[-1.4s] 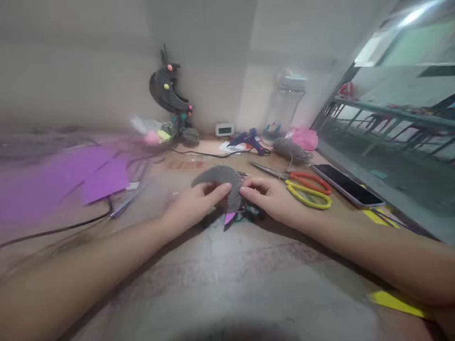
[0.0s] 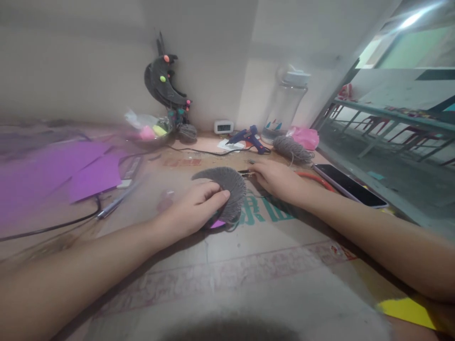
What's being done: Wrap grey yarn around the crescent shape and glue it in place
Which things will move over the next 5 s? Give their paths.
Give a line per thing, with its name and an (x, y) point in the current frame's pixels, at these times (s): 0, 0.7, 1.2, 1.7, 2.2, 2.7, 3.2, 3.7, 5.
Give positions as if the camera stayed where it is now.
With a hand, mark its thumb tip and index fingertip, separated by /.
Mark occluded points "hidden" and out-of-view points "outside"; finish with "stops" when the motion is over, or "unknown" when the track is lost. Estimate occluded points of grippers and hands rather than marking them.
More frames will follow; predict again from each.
grey yarn-wrapped crescent: (230, 189) (236, 195) (238, 192) (237, 196) (241, 195) stops
small pink thread snips: (248, 173) (268, 184) (253, 174) (253, 195) (256, 198) (255, 202) (255, 203) (256, 200) (259, 192)
left hand: (230, 191)/(212, 208) (236, 206)/(228, 215) (237, 201)/(230, 213) (237, 206)/(232, 217) (236, 208)/(235, 217) (235, 207)/(234, 216) (236, 209)/(235, 218) (235, 207)/(236, 215) (237, 206)/(237, 215)
right hand: (255, 171)/(248, 172) (242, 186)/(252, 198) (251, 178)/(247, 173) (253, 196)/(242, 190) (260, 197)/(248, 193) (260, 202)/(250, 194) (261, 203)/(250, 196) (261, 202)/(249, 194) (260, 197)/(251, 185)

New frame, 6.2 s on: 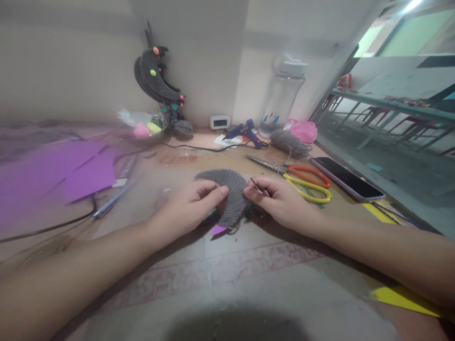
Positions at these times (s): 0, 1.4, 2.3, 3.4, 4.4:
left hand: (229, 188)/(219, 211) (237, 203)/(229, 206) (237, 201)/(230, 201) (235, 195)/(235, 197) (229, 187)/(224, 194)
right hand: (242, 189)/(254, 202) (243, 189)/(257, 202) (246, 186)/(245, 189) (246, 191)/(247, 199) (254, 190)/(245, 182)

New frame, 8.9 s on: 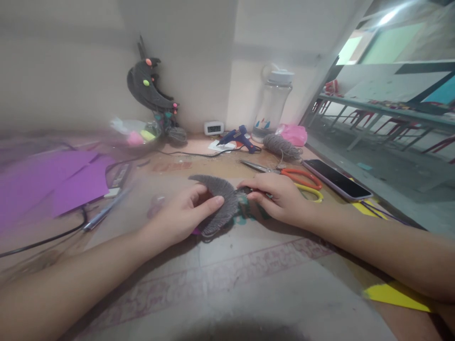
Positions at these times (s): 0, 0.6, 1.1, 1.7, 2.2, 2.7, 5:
grey yarn-wrapped crescent: (225, 199) (225, 197) (225, 198) (225, 198) (225, 199) (224, 199) (215, 183)
small pink thread snips: (247, 190) (249, 188) (246, 190) (247, 190) (245, 190) (246, 190) (225, 177)
left hand: (228, 196)/(226, 199) (226, 195)/(222, 201) (225, 196)/(221, 201) (226, 195)/(223, 201) (223, 197)/(218, 204) (225, 198)/(224, 201) (213, 178)/(207, 196)

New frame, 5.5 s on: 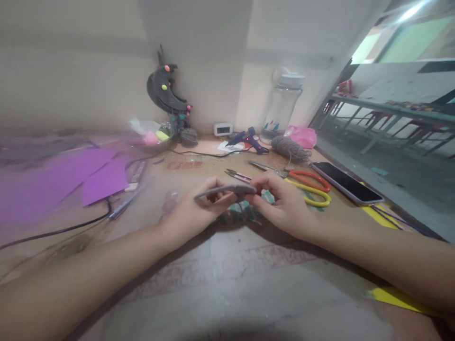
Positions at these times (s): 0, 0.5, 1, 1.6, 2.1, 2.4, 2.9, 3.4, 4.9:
grey yarn-wrapped crescent: (231, 190) (228, 185) (214, 167) (211, 165) (207, 165) (206, 166) (202, 165) stops
blue hot glue gun: (247, 139) (247, 139) (247, 139) (247, 139) (248, 132) (266, 130) (269, 183) (267, 187) (267, 188)
left hand: (237, 195)/(233, 200) (240, 206)/(241, 190) (224, 175)/(221, 185) (222, 177)/(218, 181) (218, 170)/(213, 180) (218, 172)/(215, 178) stops
right hand: (247, 195)/(249, 195) (244, 206)/(231, 205) (262, 181)/(248, 179) (258, 149)/(259, 139) (244, 139)/(247, 138) (256, 143)/(255, 143) (263, 192)/(266, 192) (262, 195)/(269, 195) (259, 197)/(268, 196)

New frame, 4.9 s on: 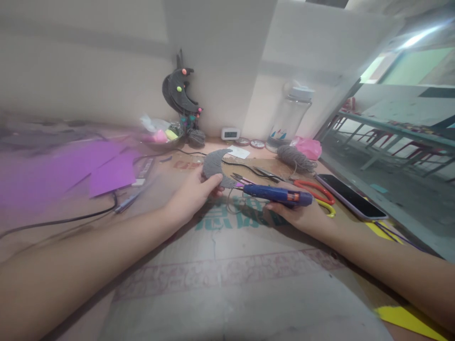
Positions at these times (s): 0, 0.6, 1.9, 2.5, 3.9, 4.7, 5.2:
grey yarn-wrapped crescent: (212, 167) (212, 166) (213, 165) (216, 164) (223, 181) (223, 173) (220, 170)
blue hot glue gun: (277, 195) (278, 195) (286, 179) (259, 139) (253, 145) stops
left hand: (224, 176)/(222, 178) (225, 175)/(222, 176) (227, 175)/(223, 178) (229, 176)/(223, 178) (232, 189)/(231, 179) (238, 201)/(230, 188) (235, 196)/(225, 184)
right hand: (265, 204)/(274, 203) (266, 203)/(275, 204) (272, 186)/(274, 186) (257, 147)/(258, 145) (244, 215)/(238, 222) (280, 179)/(269, 178) (270, 177)/(262, 173)

